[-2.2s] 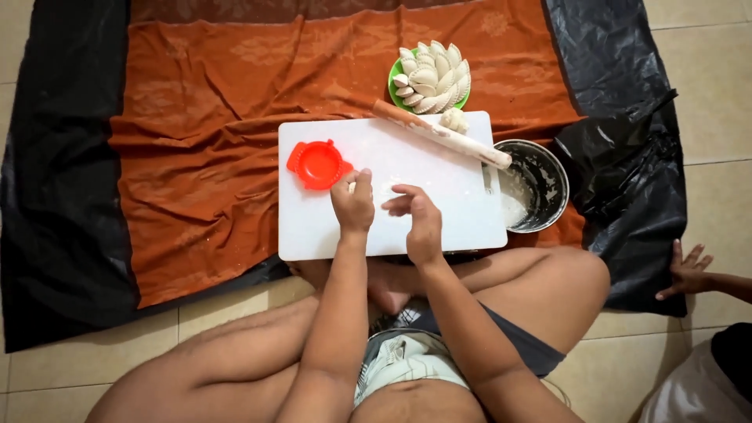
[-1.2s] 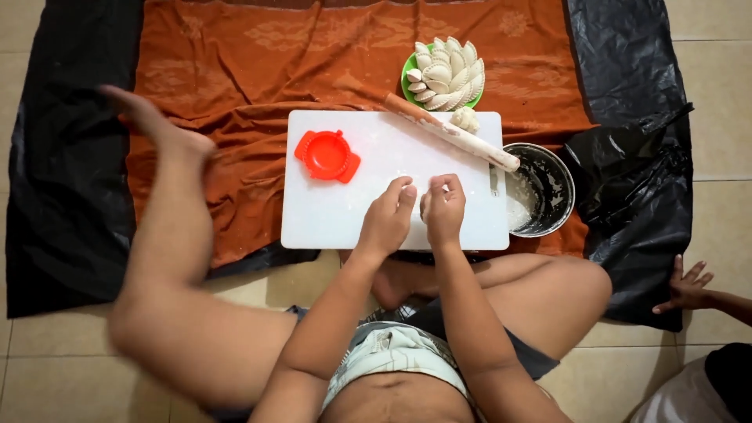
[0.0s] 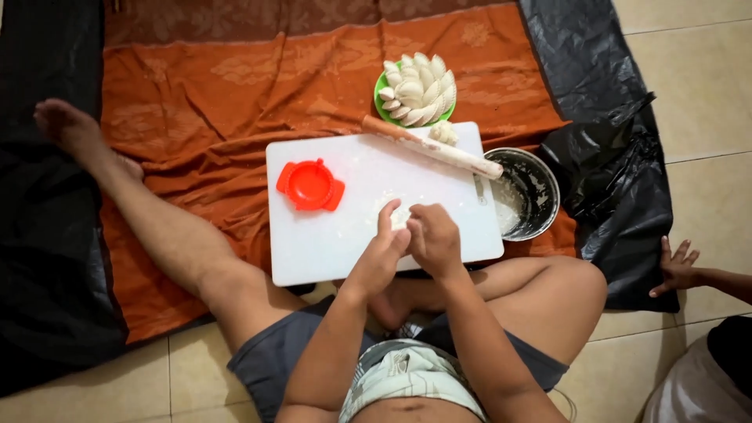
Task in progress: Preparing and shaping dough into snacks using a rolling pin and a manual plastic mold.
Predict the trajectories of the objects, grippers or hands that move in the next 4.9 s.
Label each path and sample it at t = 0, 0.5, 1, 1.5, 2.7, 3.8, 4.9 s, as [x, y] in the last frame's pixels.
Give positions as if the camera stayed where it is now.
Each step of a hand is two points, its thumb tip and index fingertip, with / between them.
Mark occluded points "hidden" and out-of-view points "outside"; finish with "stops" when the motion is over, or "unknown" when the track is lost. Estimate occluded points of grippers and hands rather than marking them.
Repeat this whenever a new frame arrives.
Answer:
small white dough ball: [408, 223] [405, 214] [365, 232] [432, 235] [412, 238] [372, 238] [379, 190]
left hand: [406, 226]/[398, 201] [409, 223]/[405, 197] [344, 193]/[362, 207] [398, 221]/[405, 220] [401, 228]/[386, 206] [355, 208]/[366, 208] [359, 156]/[376, 178]
right hand: [408, 222]/[410, 211] [420, 209]/[410, 201] [407, 239]/[396, 205] [439, 214]/[433, 253] [397, 227]/[409, 205] [380, 241]/[375, 214] [421, 209]/[413, 162]

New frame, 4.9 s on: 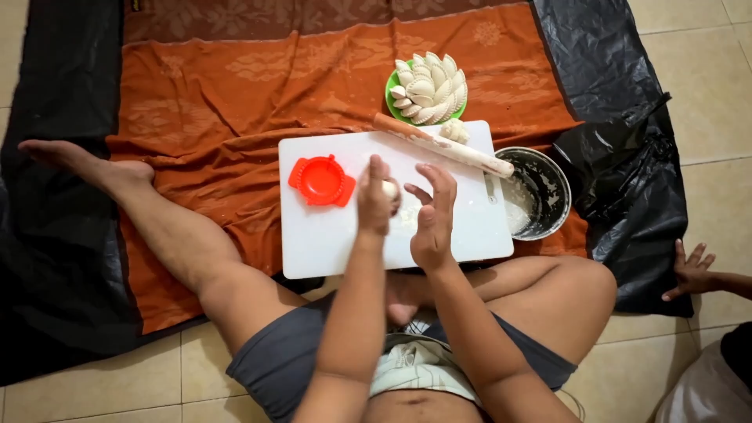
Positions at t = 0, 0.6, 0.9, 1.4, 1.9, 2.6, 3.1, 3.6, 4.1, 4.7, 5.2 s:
small white dough ball: [389, 190] [431, 218] [391, 215] [379, 227] [429, 228] [361, 213] [410, 231] [443, 221] [376, 233] [428, 223] [394, 212]
left hand: [370, 156]/[387, 178] [408, 196]/[403, 191] [379, 199]/[382, 194] [349, 196]/[382, 211] [387, 201]/[391, 195] [344, 193]/[362, 205] [397, 201]/[393, 196] [425, 213]/[409, 201] [377, 204]/[385, 244] [432, 218]/[416, 206] [415, 213]/[394, 193]
right hand: [431, 208]/[423, 162] [432, 201]/[437, 193] [420, 225]/[413, 190] [399, 233]/[397, 200] [413, 218]/[420, 219] [426, 234]/[388, 205] [418, 227]/[407, 225] [439, 205]/[441, 216] [432, 240]/[406, 228] [432, 215]/[428, 198] [427, 219]/[415, 187]

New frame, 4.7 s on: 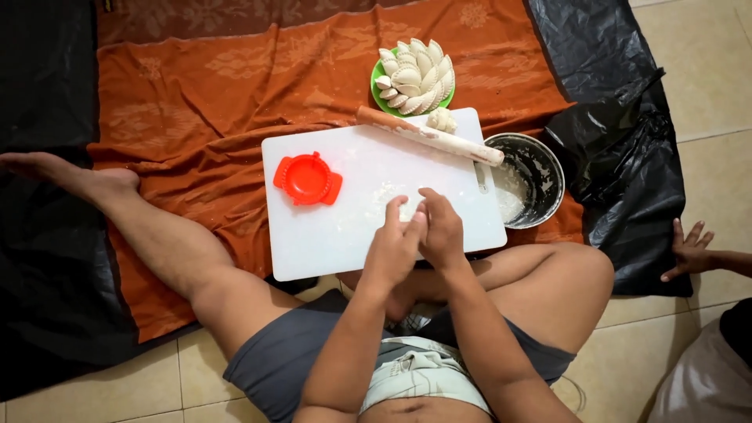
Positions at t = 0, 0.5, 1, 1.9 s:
small white dough ball: [419, 217] [385, 209] [376, 225] [425, 221]
left hand: [423, 213]/[408, 201] [406, 208]/[384, 189] [374, 203]/[374, 237] [397, 212]/[399, 196]
right hand: [424, 210]/[419, 192] [418, 214]/[405, 181] [396, 241]/[383, 219] [438, 200]/[427, 200]

